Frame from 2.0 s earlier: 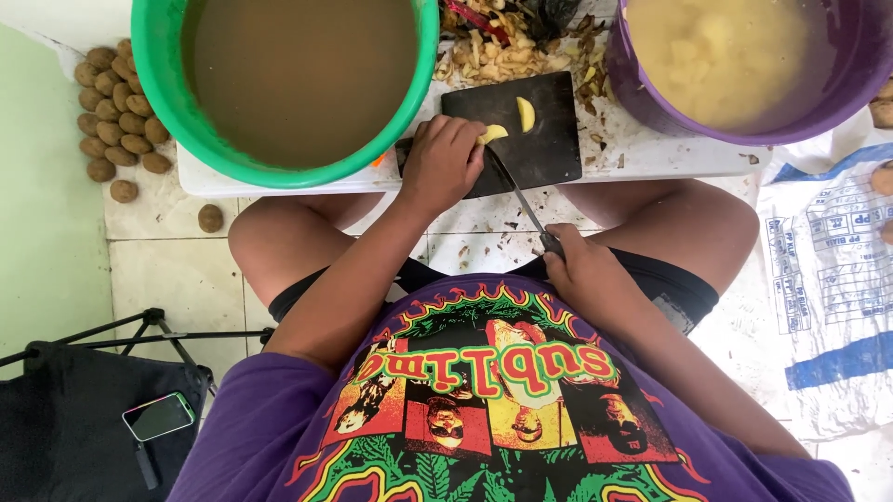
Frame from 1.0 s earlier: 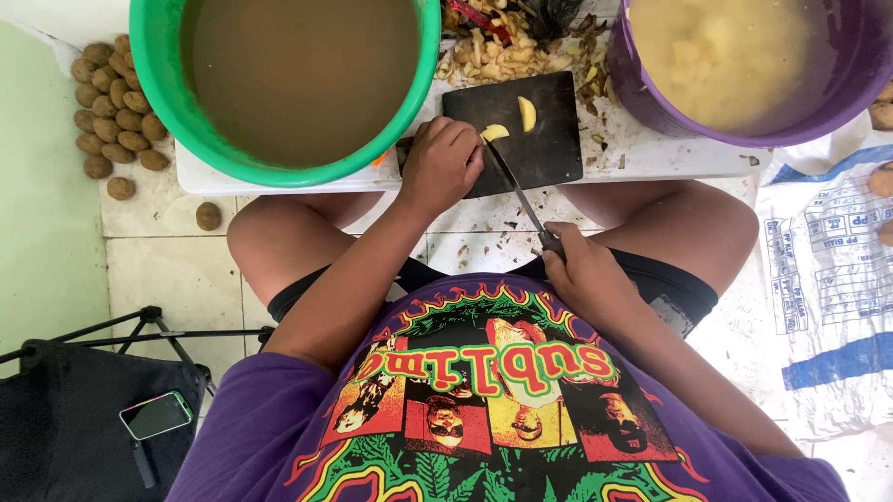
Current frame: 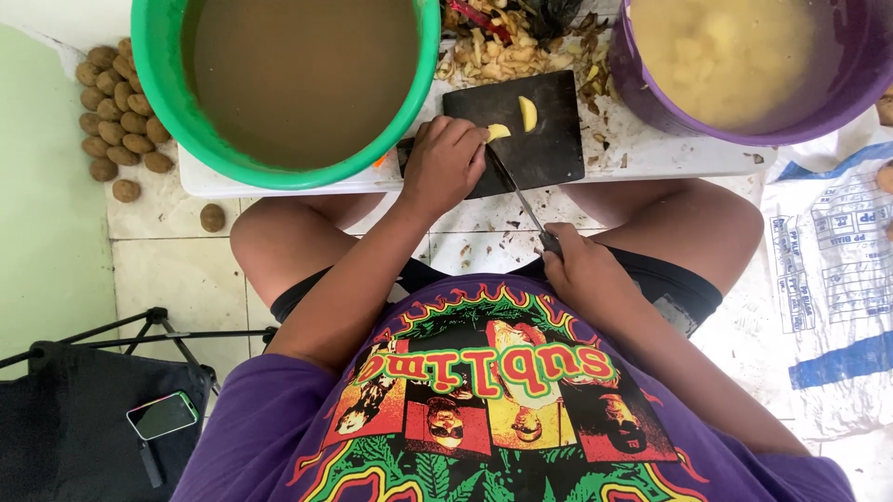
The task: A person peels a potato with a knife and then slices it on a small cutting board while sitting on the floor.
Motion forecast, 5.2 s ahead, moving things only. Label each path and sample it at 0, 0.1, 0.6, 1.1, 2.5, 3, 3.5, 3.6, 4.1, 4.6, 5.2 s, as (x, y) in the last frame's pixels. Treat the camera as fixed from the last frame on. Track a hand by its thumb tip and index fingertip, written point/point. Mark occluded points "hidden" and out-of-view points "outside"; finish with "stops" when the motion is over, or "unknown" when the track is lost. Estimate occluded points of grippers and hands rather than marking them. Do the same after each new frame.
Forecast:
kitchen knife with dark handle: (526, 205) (529, 208) (528, 204) (525, 200) (526, 206) (521, 203) (530, 209) (533, 209) (524, 206) (527, 209) (545, 185)
right hand: (550, 256)/(549, 231) (555, 259)/(555, 235) (554, 255)/(552, 228) (551, 253)/(550, 228) (551, 254)/(550, 230) (541, 249)/(541, 226) (557, 258)/(557, 236) (558, 257)/(558, 231) (548, 254)/(548, 230) (552, 257)/(551, 234) (559, 234)/(567, 215)

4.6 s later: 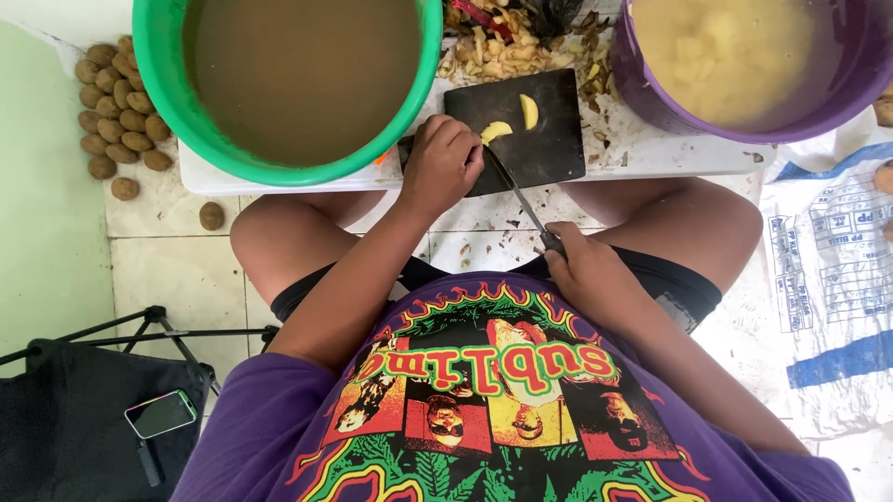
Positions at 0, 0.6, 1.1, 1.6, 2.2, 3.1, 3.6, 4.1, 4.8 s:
kitchen knife with dark handle: (527, 206) (546, 183) (552, 173) (546, 175) (622, 156) (600, 170) (583, 148) (652, 140) (539, 164)
peeled yellow potato piece: (495, 131) (494, 129) (503, 134) (502, 148) outside hidden hidden hidden hidden
peeled yellow potato wedge: (530, 110) (530, 110) (530, 110) (530, 110) (530, 110) (531, 114) (501, 128) (502, 128) (475, 134)
left hand: (476, 144)/(476, 144) (481, 146)/(485, 126) (488, 148)/(498, 128) (486, 149)/(502, 130) (472, 163)/(482, 141) (524, 129)/(533, 97) (499, 142)/(505, 111) (491, 136)/(499, 117) (478, 143)/(477, 129)
right hand: (552, 255)/(551, 232) (559, 232)/(567, 213) (587, 203)/(576, 185) (589, 195)/(573, 190) (629, 172)/(605, 156) (605, 221)/(596, 190) (586, 216)/(597, 184) (640, 196)/(624, 169) (546, 229)/(561, 199)

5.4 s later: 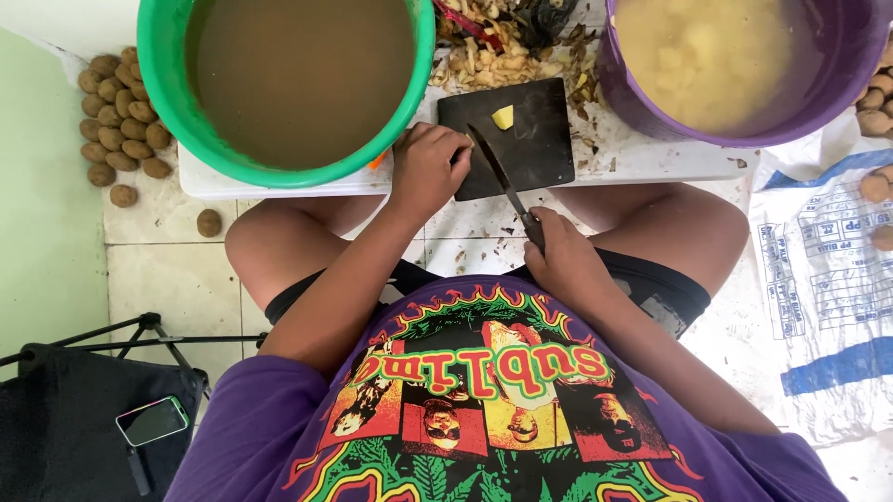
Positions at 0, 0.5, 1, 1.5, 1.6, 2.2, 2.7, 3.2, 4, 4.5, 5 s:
kitchen knife with dark handle: (509, 191) (512, 198) (506, 197) (521, 207) (519, 204) (515, 203) (511, 200) (519, 207) (514, 204) (512, 201) (521, 208)
right hand: (529, 245)/(533, 210) (535, 250)/(536, 218) (527, 243)/(527, 216) (546, 254)/(545, 227) (546, 254)/(546, 227) (542, 255)/(542, 227) (533, 245)/(532, 217) (546, 260)/(547, 235) (542, 257)/(542, 229) (537, 247)/(538, 221) (549, 261)/(552, 239)

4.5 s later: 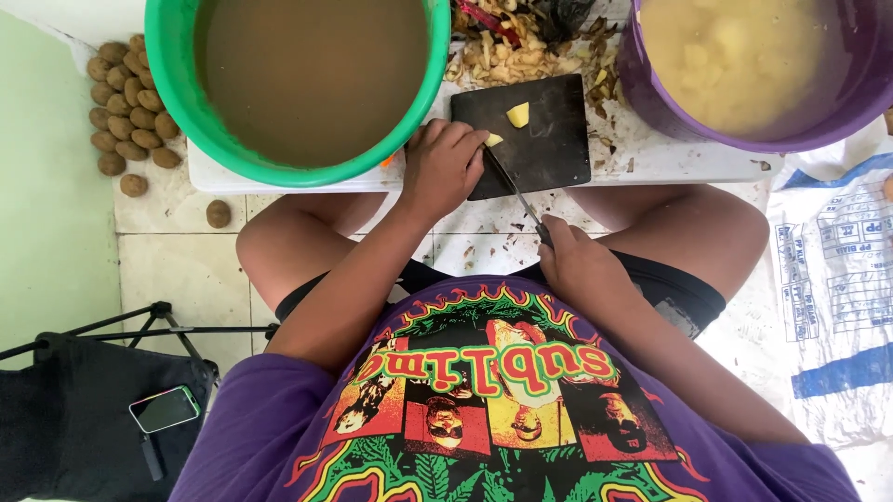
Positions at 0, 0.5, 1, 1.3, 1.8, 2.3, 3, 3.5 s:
right hand: (546, 247)/(548, 220) (559, 261)/(562, 239) (552, 259)/(554, 229) (538, 248)/(540, 221) (554, 255)/(558, 232) (555, 255)/(559, 231) (553, 255)/(556, 227) (543, 244)/(545, 217)

